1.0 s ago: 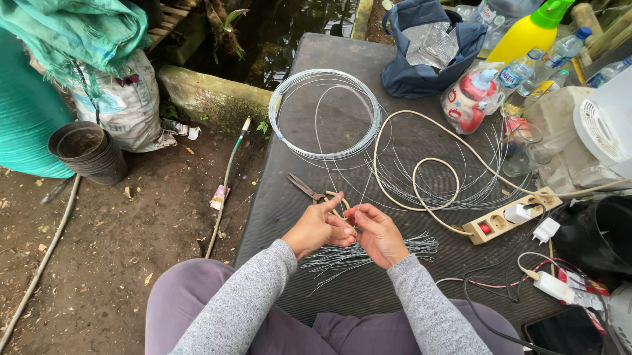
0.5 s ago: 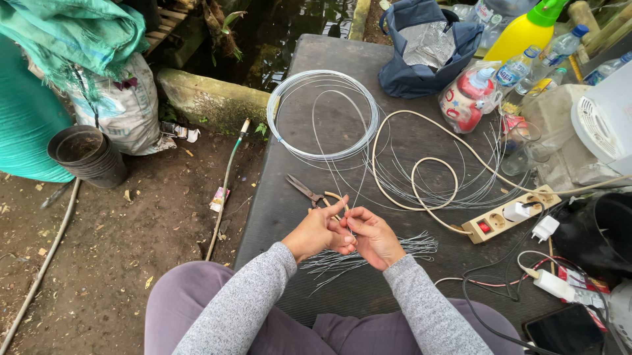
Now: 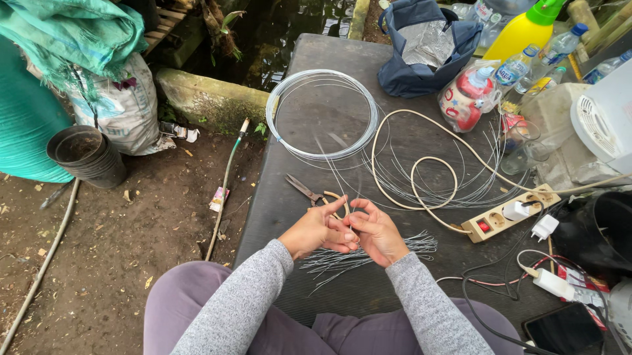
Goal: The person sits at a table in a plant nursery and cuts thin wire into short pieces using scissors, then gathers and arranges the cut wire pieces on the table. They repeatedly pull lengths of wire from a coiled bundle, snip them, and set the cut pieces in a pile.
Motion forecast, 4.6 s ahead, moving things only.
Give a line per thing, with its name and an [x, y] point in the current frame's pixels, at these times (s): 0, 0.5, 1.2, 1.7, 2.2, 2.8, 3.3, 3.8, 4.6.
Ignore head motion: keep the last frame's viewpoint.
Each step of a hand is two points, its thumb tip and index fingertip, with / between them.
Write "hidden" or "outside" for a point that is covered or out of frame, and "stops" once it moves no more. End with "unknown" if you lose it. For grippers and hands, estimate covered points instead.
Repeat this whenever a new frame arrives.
thin wire strand: [346, 195] [355, 195] [338, 189] [338, 188] [350, 186] [355, 193] [361, 192] [371, 189] [374, 192]
left hand: [353, 234]/[346, 195] [356, 233]/[359, 200] [342, 209]/[334, 191] [348, 213]/[338, 193] [349, 221]/[340, 201] [351, 230]/[340, 213] [360, 219]/[345, 206] [366, 218]/[353, 206] [374, 233]/[366, 217]
right hand: [351, 215]/[350, 203] [359, 213]/[354, 205] [344, 224]/[349, 211] [339, 229]/[348, 214] [352, 213]/[350, 200] [348, 217]/[342, 213] [364, 204]/[352, 201] [378, 194]/[361, 183] [378, 198]/[366, 198]

